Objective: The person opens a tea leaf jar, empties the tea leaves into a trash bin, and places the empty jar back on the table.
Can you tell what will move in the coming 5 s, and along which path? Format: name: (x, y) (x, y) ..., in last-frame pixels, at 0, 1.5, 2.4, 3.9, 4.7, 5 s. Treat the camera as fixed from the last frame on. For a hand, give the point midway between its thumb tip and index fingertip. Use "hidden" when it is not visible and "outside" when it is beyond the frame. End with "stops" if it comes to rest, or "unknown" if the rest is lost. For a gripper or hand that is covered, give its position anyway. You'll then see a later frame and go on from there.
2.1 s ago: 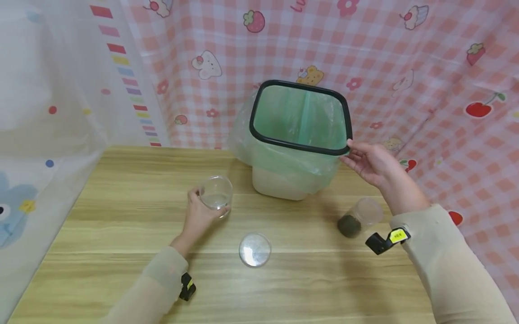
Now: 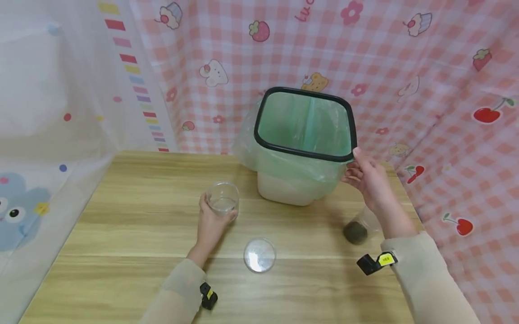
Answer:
tall clear plastic tea jar: (362, 227) (362, 227) (364, 224) (338, 223) (314, 219) (305, 227)
small clear plastic screw lid: (373, 217) (373, 217) (374, 216) (352, 215) (331, 211) (324, 218)
left hand: (221, 200) (307, 212) (354, 223) (339, 221) (317, 220) (314, 227)
right hand: (347, 156) (383, 203) (370, 208) (347, 206) (328, 205) (319, 207)

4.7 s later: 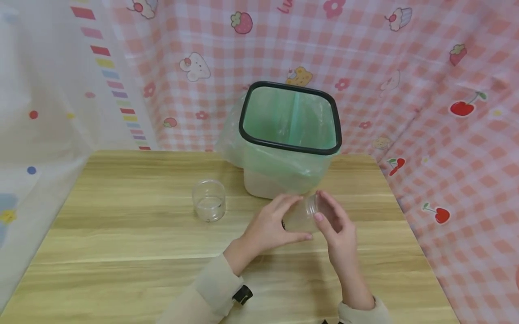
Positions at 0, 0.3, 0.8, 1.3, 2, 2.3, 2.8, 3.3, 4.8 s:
tall clear plastic tea jar: (301, 216) (293, 224) (277, 251) (274, 232) (272, 223) (264, 234) (257, 248) (262, 222) (256, 221)
small clear plastic screw lid: (317, 208) (311, 215) (298, 236) (295, 213) (290, 214) (285, 223) (280, 233) (277, 215) (270, 209)
left hand: (304, 216) (301, 224) (290, 236) (283, 217) (277, 218) (272, 227) (267, 230) (268, 218) (259, 215)
right hand: (314, 200) (305, 204) (296, 221) (303, 205) (287, 207) (282, 216) (281, 224) (279, 204) (292, 203)

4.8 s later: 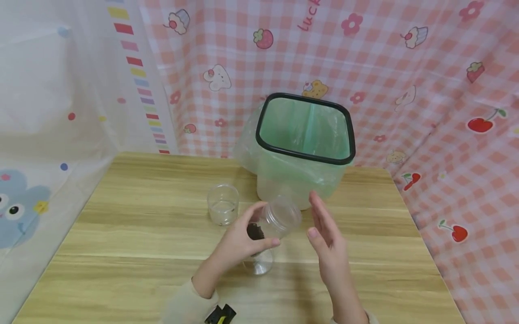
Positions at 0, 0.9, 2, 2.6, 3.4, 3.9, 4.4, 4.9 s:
tall clear plastic tea jar: (269, 224) (273, 240) (272, 233) (266, 248) (248, 240) stops
small clear plastic screw lid: (284, 213) (291, 234) (288, 224) (286, 238) (301, 241) (302, 249) (300, 257) (302, 258)
left hand: (273, 219) (280, 236) (277, 230) (272, 241) (252, 236) (250, 236) stops
right hand: (306, 208) (284, 226) (288, 219) (283, 232) (295, 235) (295, 242) (294, 250) (295, 251)

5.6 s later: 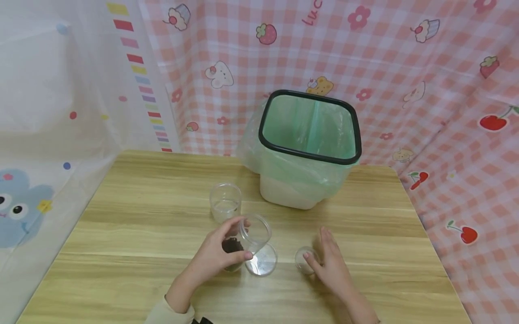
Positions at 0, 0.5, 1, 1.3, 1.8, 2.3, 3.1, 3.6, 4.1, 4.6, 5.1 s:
tall clear plastic tea jar: (246, 239) (246, 240) (243, 241) (244, 241) (247, 235) (244, 187) (252, 105) (264, 103) (277, 103) stops
left hand: (249, 232) (250, 233) (246, 232) (247, 233) (251, 227) (247, 183) (257, 104) (272, 106) (281, 106) stops
right hand: (310, 236) (347, 184) (360, 146) (351, 149) stops

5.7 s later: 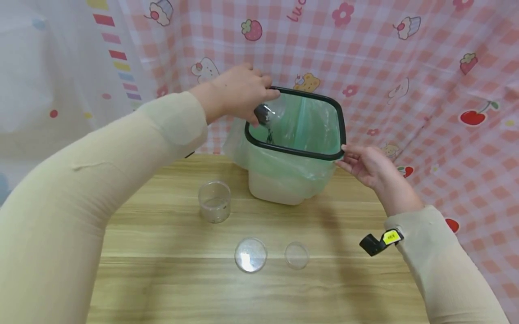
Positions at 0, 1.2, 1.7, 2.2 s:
tall clear plastic tea jar: (266, 108) (265, 102) (271, 94) (266, 105)
left hand: (267, 113) (266, 106) (267, 97) (265, 109)

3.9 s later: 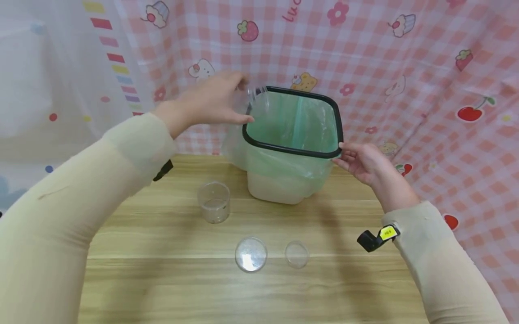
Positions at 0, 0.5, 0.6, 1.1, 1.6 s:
tall clear plastic tea jar: (248, 103) (208, 107) (200, 112) (187, 152) (189, 173)
left hand: (250, 105) (214, 108) (208, 113) (190, 146) (192, 169)

